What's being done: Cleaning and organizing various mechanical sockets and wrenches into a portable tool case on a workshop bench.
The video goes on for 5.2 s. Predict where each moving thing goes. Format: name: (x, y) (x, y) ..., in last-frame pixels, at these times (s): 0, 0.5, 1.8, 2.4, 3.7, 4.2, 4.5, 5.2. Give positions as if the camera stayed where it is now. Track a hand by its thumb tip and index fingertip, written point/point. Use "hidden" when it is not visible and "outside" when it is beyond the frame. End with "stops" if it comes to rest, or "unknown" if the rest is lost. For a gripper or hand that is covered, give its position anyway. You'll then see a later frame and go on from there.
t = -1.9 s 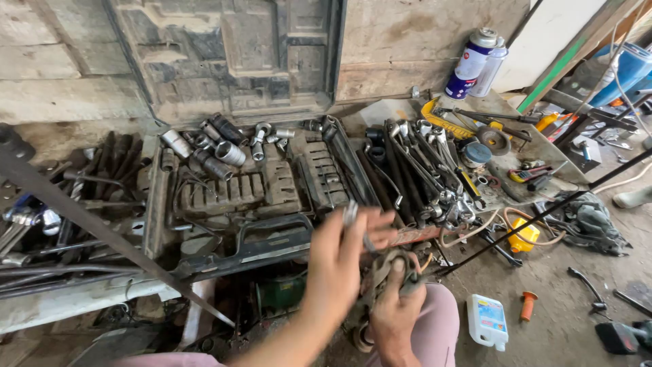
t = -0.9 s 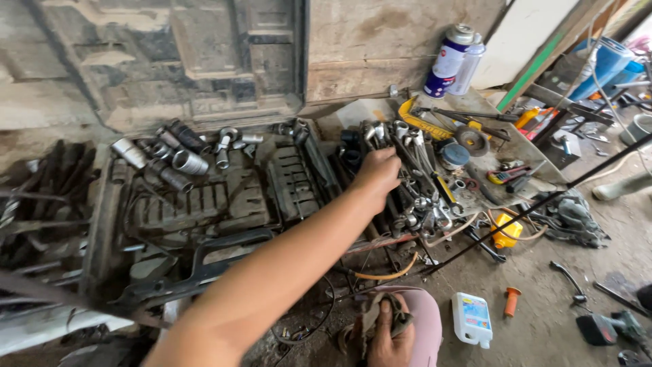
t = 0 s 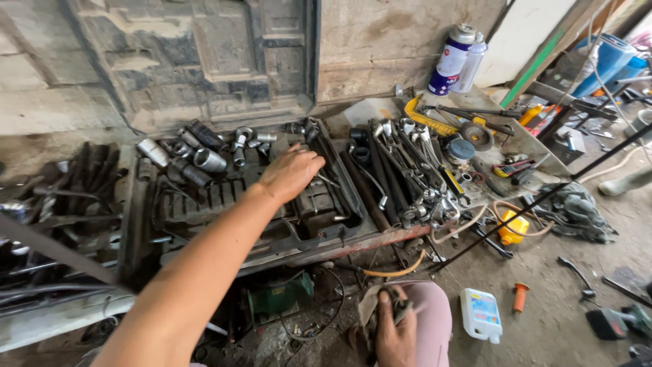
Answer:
dirty olive-gray rag: (381, 308) (369, 284) (346, 279) (342, 282) (355, 289) (344, 299) (371, 289) (443, 149)
silver twist drill bit: (326, 179) (306, 182) hidden hidden (340, 288) (323, 261) (352, 245) hidden
left hand: (305, 169)/(315, 172) (288, 181)/(289, 185) (328, 309)/(332, 294) (324, 310)/(334, 320) (334, 320)/(341, 346) (323, 306)/(327, 334) (335, 303)/(321, 328) (288, 207)/(283, 212)
right hand: (380, 298)/(369, 297) (372, 268)/(360, 272) (347, 256)/(336, 269) (332, 268)/(328, 273) (333, 311)/(345, 258) (332, 293)/(329, 278) (358, 280)/(357, 260) (444, 159)/(452, 152)

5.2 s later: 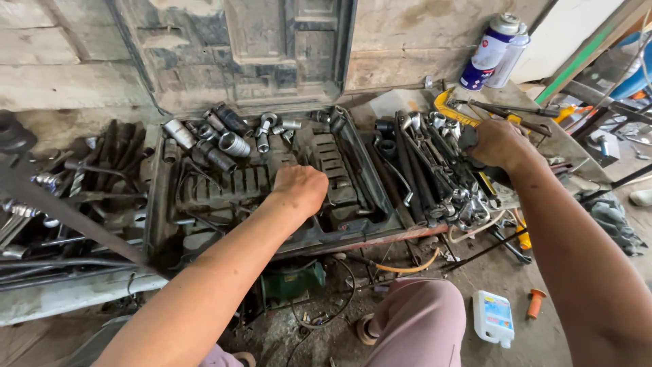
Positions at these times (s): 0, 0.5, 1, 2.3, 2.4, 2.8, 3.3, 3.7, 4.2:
dirty olive-gray rag: (472, 143) (479, 201) (437, 276) (312, 264) (319, 281) (320, 287) (341, 246) (346, 271) (341, 288)
dark socket with long driver bit: hidden hidden hidden (292, 209) (281, 217) (299, 213) hidden hidden hidden
left hand: (309, 191)/(304, 196) (311, 210)/(303, 197) (310, 210)/(305, 199) (273, 189)/(276, 175) (246, 183)/(255, 168) (306, 231)/(296, 198) (323, 268)/(306, 233) (323, 264)/(341, 266) (304, 306)/(295, 293)
right hand: (472, 154)/(482, 147) (466, 198)/(464, 183) (428, 268)/(422, 254) (320, 243)/(324, 229) (323, 254)/(321, 254) (324, 263)/(322, 274) (336, 230)/(351, 197) (351, 244)/(345, 250) (345, 255)/(340, 271)

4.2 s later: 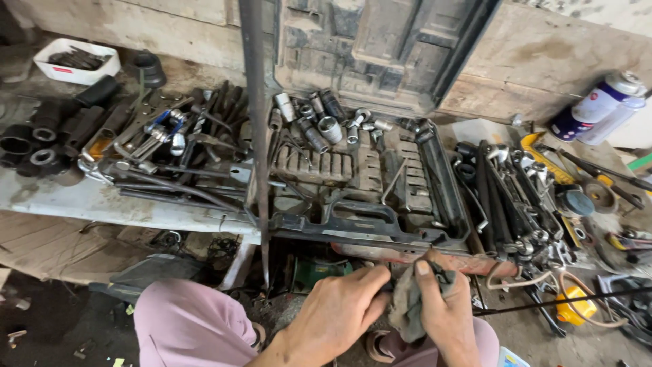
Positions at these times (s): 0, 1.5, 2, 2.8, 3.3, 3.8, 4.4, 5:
dirty olive-gray rag: (412, 296) (436, 320) (429, 325) (441, 270) (379, 292) (392, 302) (406, 310) (390, 305)
long silver hex key: (394, 179) (394, 179) (393, 177) (417, 271) (403, 244) (388, 269) (361, 269) (271, 284)
left hand: (381, 299)/(378, 284) (163, 182)/(166, 186) (376, 197)/(370, 192) (397, 293)/(393, 290) (358, 289)/(375, 260) (396, 256)/(408, 259) (340, 242)/(358, 235) (241, 271)/(261, 266)
right hand: (424, 266)/(414, 279) (463, 293)/(444, 289) (453, 299)/(440, 295) (478, 237)/(471, 227) (384, 279)/(379, 265) (381, 289)/(379, 274) (407, 293)/(385, 285) (396, 288)/(392, 272)

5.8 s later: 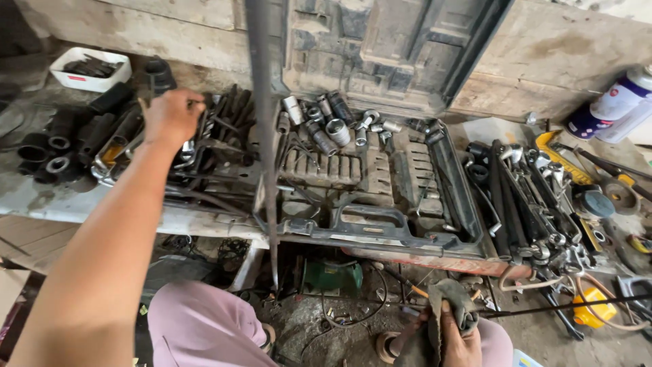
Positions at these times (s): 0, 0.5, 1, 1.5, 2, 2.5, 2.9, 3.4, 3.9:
dirty olive-gray rag: (440, 318) (440, 312) (472, 342) (475, 344) (448, 333) (449, 328) (486, 257) (421, 281) (434, 296)
short dark socket: hidden hidden hidden hidden hidden hidden (457, 218) (439, 243) (421, 269)
left hand: (198, 107)/(198, 102) (430, 241)/(435, 231) (444, 164)/(441, 165) (451, 158)/(440, 163) (443, 133)/(444, 128) (448, 144)/(450, 140) (479, 226)/(480, 212) (415, 259)/(410, 255) (410, 260)/(411, 254)
right hand: (446, 309)/(437, 301) (444, 308)/(433, 301) (469, 338)/(456, 332) (474, 344)/(458, 329) (442, 337)/(440, 325) (447, 332)/(439, 322) (508, 247)/(521, 225) (437, 252)/(434, 238) (415, 284)/(432, 266)

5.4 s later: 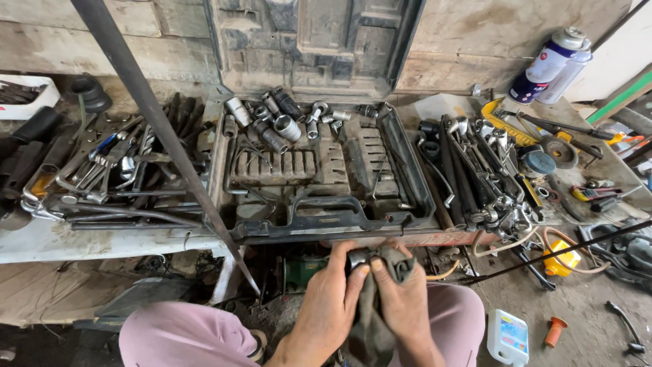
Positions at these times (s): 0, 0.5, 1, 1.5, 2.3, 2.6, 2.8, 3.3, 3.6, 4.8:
dirty olive-gray rag: (379, 296) (361, 309) (390, 296) (391, 296) (381, 301) (376, 308) (389, 308) (408, 310) (413, 257) (359, 266)
short dark socket: (358, 261) (330, 269) (52, 244) outside hidden hidden hidden hidden hidden hidden
small chrome socket: (341, 115) (341, 115) (341, 115) (341, 115) (341, 115) (341, 115) (347, 124) (367, 157) (389, 192) (349, 220)
left hand: (365, 269)/(358, 249) (329, 267)/(337, 274) (72, 235)/(64, 224) outside outside (322, 202)/(325, 193) (339, 121)/(341, 120) (341, 114)/(341, 107) (394, 198)/(395, 175) (351, 235)/(349, 217)
right hand: (372, 265)/(373, 259) (352, 291)/(363, 275) (384, 281)/(389, 271) (383, 287)/(390, 276) (372, 288)/(377, 278) (366, 292)/(372, 284) (377, 299)/(382, 291) (395, 304)/(402, 296) (420, 235)/(433, 213) (350, 239)/(365, 230)

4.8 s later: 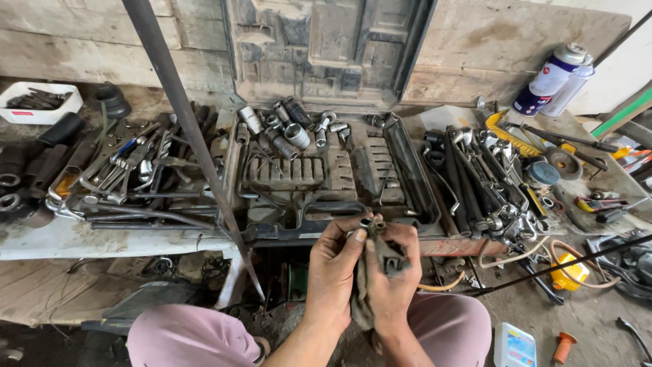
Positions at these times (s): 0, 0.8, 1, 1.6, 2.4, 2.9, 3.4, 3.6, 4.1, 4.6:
dirty olive-gray rag: (377, 270) (373, 282) (388, 281) (395, 286) (397, 283) (414, 300) (406, 300) (395, 302) (424, 289) (421, 280)
small chrome socket: (366, 225) (362, 240) (357, 238) (371, 250) (373, 245) (368, 243) (373, 278) (370, 277) (75, 200) (63, 119)
left hand: (370, 239)/(368, 221) (351, 232)/(370, 233) (340, 226)/(356, 236) (357, 241)/(370, 242) (386, 252)/(376, 245) (380, 262)/(380, 235) (366, 294)/(371, 268) (357, 294)/(367, 262) (97, 204)/(98, 197) (50, 121)/(62, 120)
right hand: (368, 243)/(383, 235) (364, 265)/(374, 266) (378, 271)/(391, 263) (384, 271)/(393, 261) (384, 270)/(394, 260) (400, 280)/(406, 270) (385, 287)/(388, 274) (386, 284)/(380, 272) (424, 279)/(421, 276) (410, 276)/(402, 276)

